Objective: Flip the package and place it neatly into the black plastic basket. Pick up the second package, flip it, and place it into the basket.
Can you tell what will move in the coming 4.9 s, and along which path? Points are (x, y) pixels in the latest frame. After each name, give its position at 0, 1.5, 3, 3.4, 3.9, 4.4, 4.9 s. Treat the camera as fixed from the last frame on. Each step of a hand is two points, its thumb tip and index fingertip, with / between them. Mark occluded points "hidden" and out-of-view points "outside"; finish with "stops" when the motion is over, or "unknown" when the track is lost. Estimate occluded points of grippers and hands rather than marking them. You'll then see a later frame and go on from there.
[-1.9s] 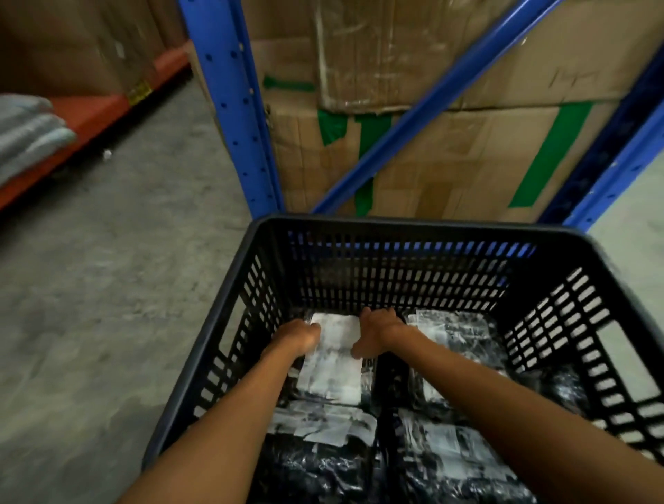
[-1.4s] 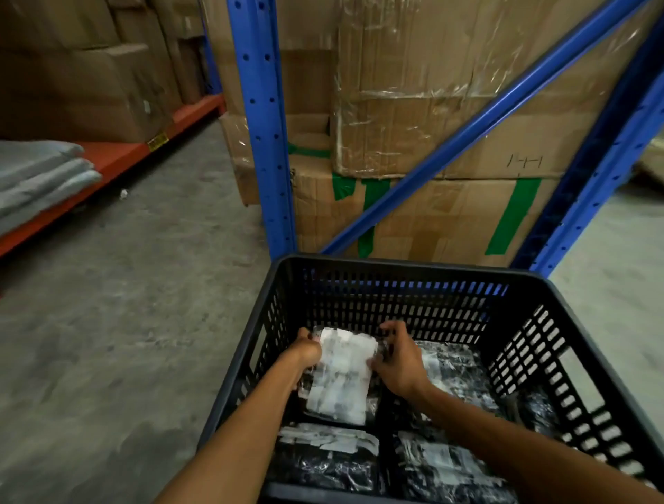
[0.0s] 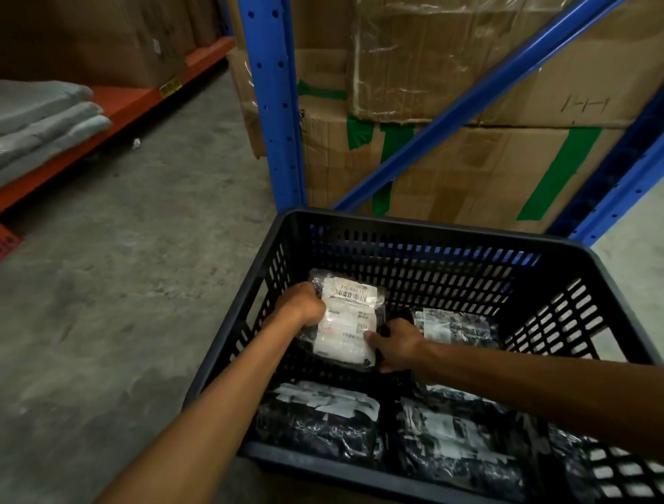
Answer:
black wrapped package with white label: (345, 320) (343, 351) (343, 351) (343, 351) hidden hidden hidden
black wrapped package with white label: (456, 335) (458, 329) (333, 322) (329, 323) (329, 323) hidden hidden
black wrapped package with white label: (322, 421) (322, 421) (322, 421) (326, 417) (350, 392) (358, 332) (335, 306)
left hand: (322, 305)/(317, 307) (418, 364)/(442, 313) (302, 343)/(325, 314) (261, 418)/(294, 403) (289, 367)/(324, 337) (335, 324)/(320, 303) (309, 288)/(291, 258)
right hand: (363, 330)/(369, 344) (489, 364)/(478, 343) (371, 351)/(376, 284) (381, 444)/(348, 384) (402, 404)/(377, 370) (384, 318)/(378, 314) (350, 305)/(354, 299)

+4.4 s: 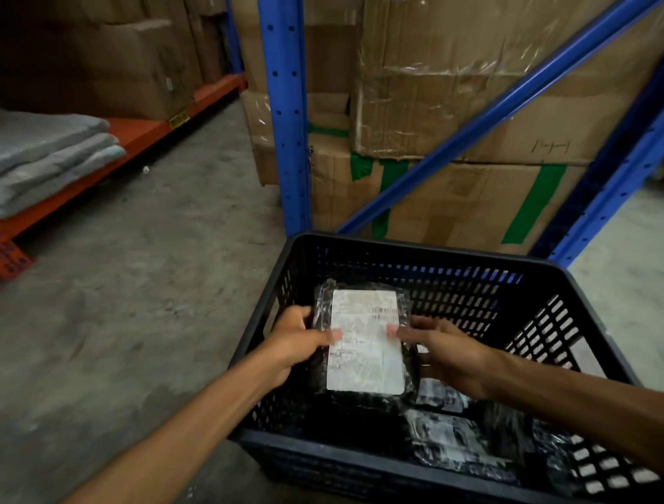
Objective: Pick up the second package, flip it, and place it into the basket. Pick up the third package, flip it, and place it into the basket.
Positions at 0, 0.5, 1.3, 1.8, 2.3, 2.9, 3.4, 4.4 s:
black wrapped package with white label: (363, 343) (340, 321) stops
black wrapped package with white label: (441, 393) (441, 393) (446, 359) (446, 348) (484, 330) (457, 345) (443, 355) (449, 343)
black wrapped package with white label: (454, 445) (454, 445) (454, 445) (454, 445) (454, 445) (454, 445) (454, 445) (459, 416)
left hand: (343, 335)/(328, 317) (316, 304)/(299, 276) (402, 398)/(410, 358) (388, 387)/(397, 347) (439, 286)/(427, 307) (417, 338)/(408, 331) (416, 365)/(399, 346) (427, 387)/(418, 397)
right hand: (387, 328)/(381, 326) (355, 319)/(358, 314) (466, 401)/(446, 353) (457, 377)/(444, 342) (493, 294)/(469, 291) (455, 358)/(455, 343) (455, 352)/(456, 340) (491, 401)/(481, 408)

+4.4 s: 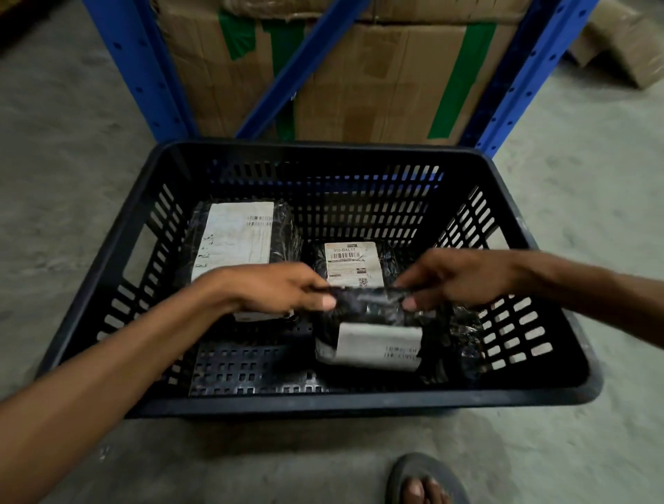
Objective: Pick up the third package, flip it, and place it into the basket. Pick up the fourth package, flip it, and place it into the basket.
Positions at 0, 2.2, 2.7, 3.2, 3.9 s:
black wrapped package with white label: (373, 328) (364, 263) stops
black wrapped package with white label: (462, 338) (447, 348) (431, 342) (388, 228) (367, 241)
left hand: (337, 305)/(333, 316) outside/(439, 474) (413, 394)/(411, 361) (338, 216)/(326, 193) (352, 241)/(337, 212)
right hand: (404, 308)/(395, 316) (448, 319)/(426, 310) (454, 329)/(423, 313) (422, 180)/(412, 206) (388, 237)/(382, 254)

